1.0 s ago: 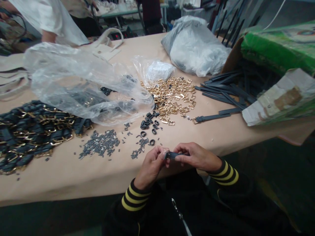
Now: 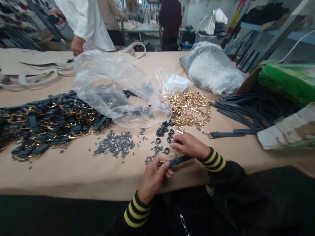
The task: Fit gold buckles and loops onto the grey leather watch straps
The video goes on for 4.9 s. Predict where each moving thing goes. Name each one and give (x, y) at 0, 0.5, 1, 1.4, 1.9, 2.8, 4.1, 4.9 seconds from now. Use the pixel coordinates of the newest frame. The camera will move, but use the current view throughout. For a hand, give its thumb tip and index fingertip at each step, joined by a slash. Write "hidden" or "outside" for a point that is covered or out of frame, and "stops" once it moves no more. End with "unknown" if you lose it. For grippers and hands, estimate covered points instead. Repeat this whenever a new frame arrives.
grey leather strap with gold buckle: (180, 160) (175, 156) (185, 154) (190, 156) (191, 154) (195, 155) (196, 172) (209, 160)
grey leather loop: (169, 140) (171, 145) (183, 160) (187, 162) (185, 162) (186, 160) hidden hidden
left hand: (171, 162)/(169, 164) (167, 160)/(166, 162) (177, 161)/(174, 163) (182, 165)/(180, 168) (183, 165)/(182, 165) (183, 164)/(183, 163) (192, 174)/(192, 170) (208, 159)/(203, 161)
right hand: (171, 147)/(173, 149) (173, 144)/(172, 146) (183, 159)/(182, 159) (186, 161)/(185, 162) (188, 163)/(182, 159) (193, 160)/(187, 155) (196, 178)/(197, 182) (208, 164)/(207, 166)

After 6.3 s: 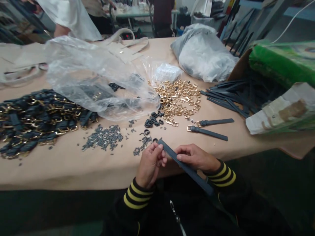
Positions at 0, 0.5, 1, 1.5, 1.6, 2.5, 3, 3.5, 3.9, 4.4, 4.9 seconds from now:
grey leather strap: (184, 167) (182, 144) (183, 153) (172, 161) (173, 161) (177, 155) (176, 153) (178, 149) (174, 151) (176, 149) (173, 152)
grey leather loop: (155, 140) (155, 140) (155, 140) (155, 140) (155, 140) (155, 140) (156, 139) (164, 144) (163, 144) (172, 144) (170, 148)
left hand: (164, 145)/(160, 150) (174, 161)/(174, 164) (164, 156)/(162, 160) (161, 152)/(162, 163) (161, 152)/(162, 162) (154, 145)/(156, 143) (158, 142)/(158, 142) (165, 145)/(163, 146) (164, 145)/(161, 146) (169, 151)/(171, 145) (169, 149)/(168, 149)
right hand: (176, 158)/(176, 160) (181, 141)/(184, 143) (186, 158)/(184, 158) (169, 163)/(169, 162) (168, 163)/(169, 163) (172, 156)/(173, 156) (171, 151)/(172, 157) (173, 147)/(170, 148) (173, 150)/(173, 156) (175, 147)/(172, 154) (174, 145)/(172, 150)

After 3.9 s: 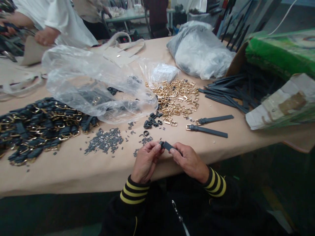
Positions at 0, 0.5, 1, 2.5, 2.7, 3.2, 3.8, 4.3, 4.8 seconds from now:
grey leather strap: (173, 151) (175, 149) (172, 152) (190, 142) (182, 140) (174, 153) (165, 153) stops
gold buckle: hidden hidden hidden (168, 130) (168, 136) (166, 145) (166, 154) (163, 155) (166, 154)
grey leather loop: (162, 144) (170, 144) (169, 148) hidden hidden hidden hidden hidden hidden
left hand: (162, 146)/(160, 147) (168, 151)/(169, 145) (168, 148)/(167, 149) (168, 127)/(168, 132) (168, 135)/(168, 139) (166, 146)/(165, 146) (167, 151)/(166, 153) (161, 151)/(164, 153) (164, 150)/(166, 151)
right hand: (171, 150)/(172, 156) (173, 147)/(172, 154) (173, 145)/(171, 150) (178, 135)/(177, 134) (171, 140)/(172, 142) (173, 147)/(172, 149) (169, 155)/(169, 152) (165, 154)/(162, 154) (168, 151)/(168, 152)

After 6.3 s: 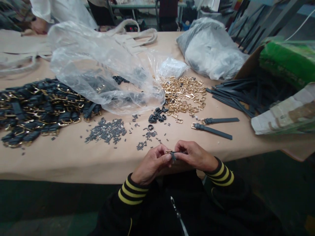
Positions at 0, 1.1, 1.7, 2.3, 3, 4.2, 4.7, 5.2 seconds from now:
grey leather strap: (177, 155) (166, 142) (162, 141) (174, 140) (177, 138) (174, 155) (199, 133) (218, 115)
gold buckle: (169, 154) (147, 146) (145, 145) (155, 148) (162, 150) hidden hidden (203, 114)
grey leather loop: (151, 127) (151, 127) (158, 138) (170, 142) (168, 149) hidden hidden hidden
left hand: (172, 156)/(167, 156) (154, 144)/(153, 149) (151, 144)/(151, 147) (163, 146)/(161, 149) (171, 151)/(169, 152) unknown
right hand: (174, 156)/(177, 156) (153, 131)/(154, 133) (161, 140)/(159, 140) (169, 146)/(170, 143) (171, 152)/(167, 149) (179, 157)/(181, 158) unknown

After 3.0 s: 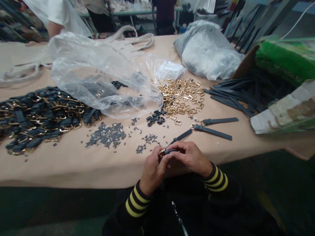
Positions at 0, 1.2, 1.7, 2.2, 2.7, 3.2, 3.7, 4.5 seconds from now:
grey leather strap: (176, 141) (174, 158) (198, 134) (217, 115) (222, 127) stops
grey leather strap: hidden hidden hidden hidden hidden (176, 138) (181, 161) (175, 157)
gold buckle: (161, 153) hidden hidden (202, 115) (203, 118) stops
right hand: (169, 155)/(166, 152) (179, 159)/(180, 161) unknown

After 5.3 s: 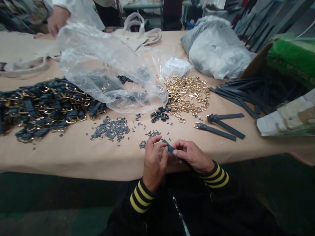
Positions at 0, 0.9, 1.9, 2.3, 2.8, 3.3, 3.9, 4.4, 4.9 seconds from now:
grey leather strap: (178, 155) (179, 153) (184, 155) (189, 147) (176, 138) (179, 146) (183, 142) (204, 139) (199, 141)
gold buckle: (182, 121) (182, 121) (182, 121) (182, 121) (182, 121) (182, 121) (182, 121) (182, 119) (185, 135)
grey leather loop: hidden hidden (153, 119) (153, 115) (166, 130) (173, 142) hidden hidden hidden
left hand: (167, 149)/(168, 146) (159, 147)/(161, 138) (167, 135)/(165, 141) (155, 120)/(156, 122) (165, 134)/(164, 135) (173, 143)/(172, 141) (177, 134)/(178, 142) (183, 119)/(183, 120) (187, 137)/(188, 139)
right hand: (173, 153)/(172, 153) (173, 149)/(169, 147) (172, 140)/(174, 146) (175, 135)/(175, 140) (173, 136)/(174, 144) (177, 143)/(182, 153) (182, 139)/(184, 144) (199, 125)/(197, 130) (188, 132)/(187, 134)

